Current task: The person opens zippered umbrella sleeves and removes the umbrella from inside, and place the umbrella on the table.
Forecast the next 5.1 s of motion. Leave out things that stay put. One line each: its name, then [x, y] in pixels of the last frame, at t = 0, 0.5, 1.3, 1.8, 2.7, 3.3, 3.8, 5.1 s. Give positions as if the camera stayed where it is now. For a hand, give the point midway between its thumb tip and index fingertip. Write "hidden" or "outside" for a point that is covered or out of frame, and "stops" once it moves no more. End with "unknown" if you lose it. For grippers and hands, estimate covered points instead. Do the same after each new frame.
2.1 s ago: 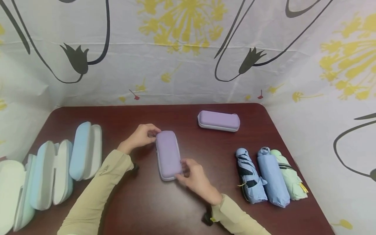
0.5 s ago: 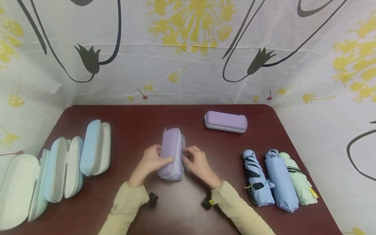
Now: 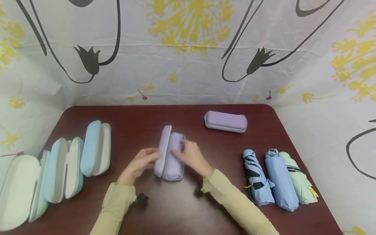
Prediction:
purple zippered umbrella case: [169, 153] [168, 153] [164, 150] [146, 145] [126, 142] stops
smooth lilac folded umbrella: [175, 157] [174, 155] [180, 151] [207, 160] [234, 172] [237, 173] stops
left hand: [164, 153] [163, 153] [160, 151] [141, 145] [128, 146] [127, 144] [140, 134] [202, 119]
right hand: [179, 148] [173, 147] [183, 140] [209, 147] [237, 159] [238, 160] [239, 157] [247, 126]

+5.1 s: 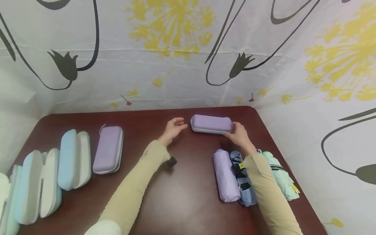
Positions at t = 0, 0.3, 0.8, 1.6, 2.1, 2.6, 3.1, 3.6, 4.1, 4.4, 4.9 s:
purple zippered umbrella case: [211, 124] [212, 124] [210, 125] [188, 130] [173, 140] [166, 153] [161, 165] stops
left hand: [189, 122] [196, 121] [197, 122] [173, 129] [156, 139] [147, 154] [142, 166] [150, 164] stops
right hand: [232, 128] [233, 126] [230, 127] [209, 132] [195, 141] [190, 154] [188, 165] [189, 153] [186, 155] stops

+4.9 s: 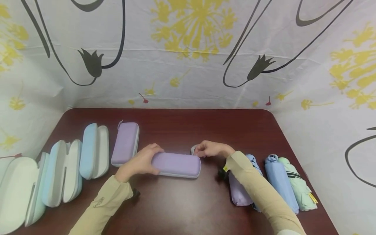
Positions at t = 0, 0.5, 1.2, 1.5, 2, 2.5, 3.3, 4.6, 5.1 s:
purple zippered umbrella case: [176, 164] [175, 166] [176, 163] [176, 161] [176, 157] [176, 156] [176, 157] [174, 161] [175, 162]
left hand: [165, 162] [165, 163] [165, 163] [165, 163] [167, 164] [170, 165] [176, 166] [178, 147] [171, 148]
right hand: [199, 156] [199, 157] [203, 153] [205, 157] [200, 160] [192, 164] [191, 166] [192, 165] [195, 167]

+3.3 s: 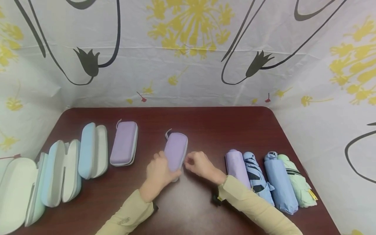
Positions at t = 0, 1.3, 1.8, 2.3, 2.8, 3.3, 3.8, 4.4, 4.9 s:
left hand: [175, 164] [177, 145] [170, 147] [167, 149] [166, 152] [167, 156] stops
right hand: [190, 164] [191, 163] [194, 165] [202, 167] [204, 172] stops

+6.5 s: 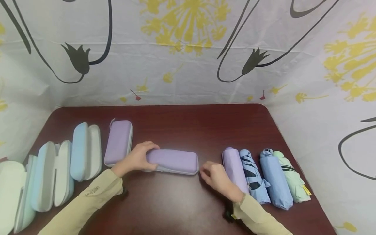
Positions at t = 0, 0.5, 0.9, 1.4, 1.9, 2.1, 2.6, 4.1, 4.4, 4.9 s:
left hand: [162, 158] [162, 158] [162, 158] [161, 160] [159, 161] [159, 161] [159, 161] [160, 153] [163, 145] [170, 139]
right hand: [205, 172] [203, 175] [201, 176] [201, 173] [197, 173] [195, 174] [184, 176] [193, 159] [194, 169] [188, 178]

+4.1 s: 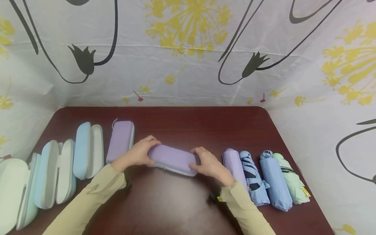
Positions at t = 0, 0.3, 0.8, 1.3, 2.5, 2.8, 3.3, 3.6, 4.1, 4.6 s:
purple zippered umbrella case: [173, 160] [176, 160] [175, 161] [174, 160] [171, 160] [168, 159] [168, 160] [167, 160] [166, 159] [155, 156]
crinkled purple folded umbrella: hidden hidden hidden hidden [177, 162] [177, 162] [174, 161] [173, 161] [176, 158] [207, 157]
left hand: [161, 153] [164, 145] [171, 140] [177, 154] [169, 161] [161, 160] [160, 161] [160, 162] [159, 161] [146, 157]
right hand: [193, 159] [194, 169] [188, 178] [192, 164] [186, 157] [180, 153] [175, 157] [174, 155] [179, 148] [211, 146]

